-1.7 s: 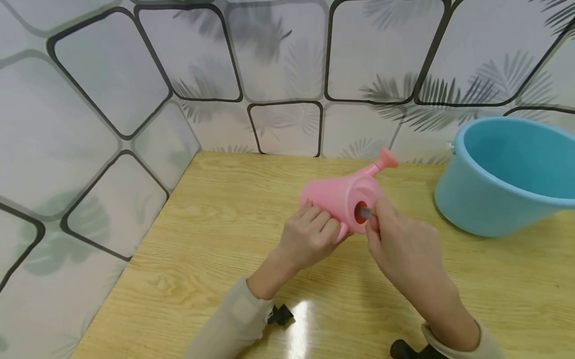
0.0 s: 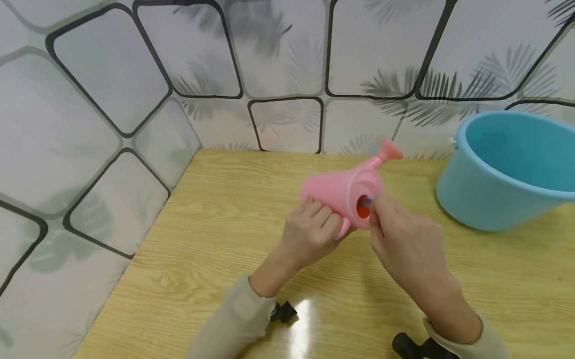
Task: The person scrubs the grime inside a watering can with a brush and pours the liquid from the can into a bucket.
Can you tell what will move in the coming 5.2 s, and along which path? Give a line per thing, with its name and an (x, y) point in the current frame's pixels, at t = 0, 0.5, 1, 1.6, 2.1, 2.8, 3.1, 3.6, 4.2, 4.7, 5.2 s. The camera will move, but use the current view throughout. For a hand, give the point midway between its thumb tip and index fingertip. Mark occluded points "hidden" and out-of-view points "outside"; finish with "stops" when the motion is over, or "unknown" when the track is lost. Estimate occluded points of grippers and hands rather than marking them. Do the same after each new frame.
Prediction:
pink watering can: (341, 192) (346, 194) (345, 194) (339, 189) (328, 181) (335, 187) (328, 178) (327, 178) (339, 186) (332, 180) (331, 183)
blue brush: (367, 202) (366, 200) (365, 198) (363, 196) (358, 200) (362, 206) (360, 195) (361, 188) (368, 200) (363, 200) (365, 190)
left hand: (342, 224) (345, 228) (344, 227) (338, 222) (328, 215) (331, 218) (328, 212) (332, 211) (337, 222) (331, 215) (336, 216)
right hand: (379, 215) (376, 214) (380, 215) (381, 210) (366, 201) (366, 214) (376, 203) (382, 202) (389, 213) (388, 213) (386, 199)

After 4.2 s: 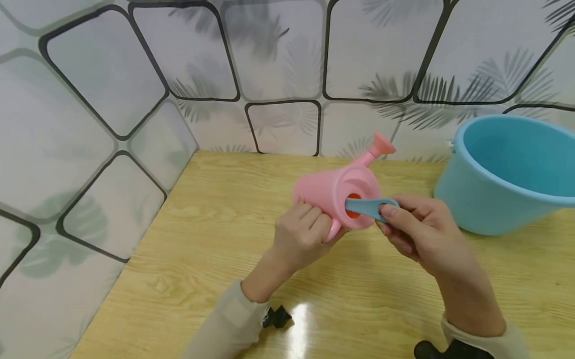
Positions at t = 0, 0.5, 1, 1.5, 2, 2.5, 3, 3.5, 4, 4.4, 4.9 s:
blue brush: (365, 206) (360, 206) (362, 196) (363, 196) (368, 199) (365, 206) (369, 205) (360, 210) (368, 218) (364, 213) (359, 209)
right hand: (386, 219) (385, 220) (383, 205) (379, 203) (383, 206) (376, 220) (402, 218) (373, 211) (384, 227) (377, 220) (371, 218)

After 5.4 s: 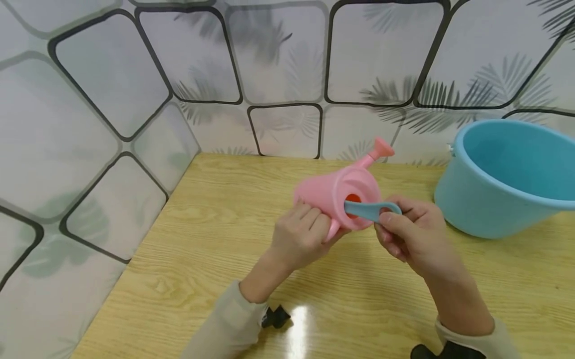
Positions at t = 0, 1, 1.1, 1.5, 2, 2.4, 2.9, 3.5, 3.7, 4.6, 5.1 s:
right hand: (377, 220) (376, 221) (376, 220) (371, 221) (374, 218) (378, 218) (387, 220) (371, 213) (364, 215) (385, 219) (387, 214)

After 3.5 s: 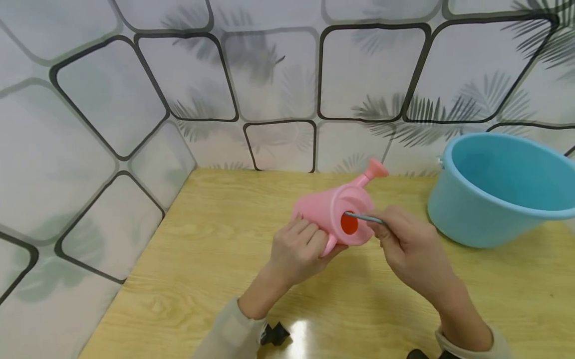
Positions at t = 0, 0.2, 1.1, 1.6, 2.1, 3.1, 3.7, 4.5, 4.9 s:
blue brush: (362, 216) (355, 225) (361, 224) (363, 220) (358, 220) (359, 219) (357, 217) (353, 222) (346, 213)
right hand: (364, 226) (357, 228) (378, 231) (380, 226) (371, 227) (371, 230) (371, 228) (362, 230) (348, 217)

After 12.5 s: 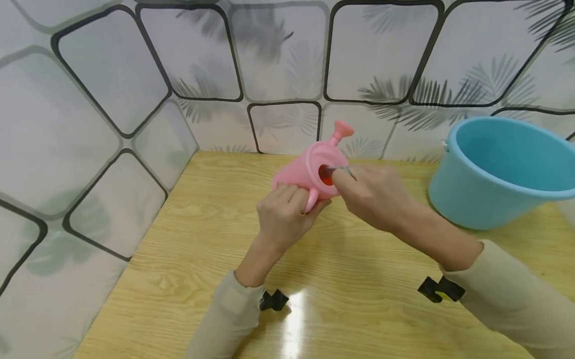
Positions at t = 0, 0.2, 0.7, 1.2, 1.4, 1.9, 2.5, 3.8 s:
pink watering can: (310, 173) (309, 174) (314, 176) (320, 181) (322, 183) (329, 187) stops
blue brush: (333, 170) (334, 173) (344, 186) (350, 199) (352, 200) (360, 199) (362, 201) (367, 196)
left hand: (316, 205) (316, 205) (319, 208) (321, 212) (323, 214) (325, 215) (328, 218) (334, 221)
right hand: (347, 180) (353, 184) (351, 186) (352, 205) (357, 206) (365, 202) (379, 205) (387, 202)

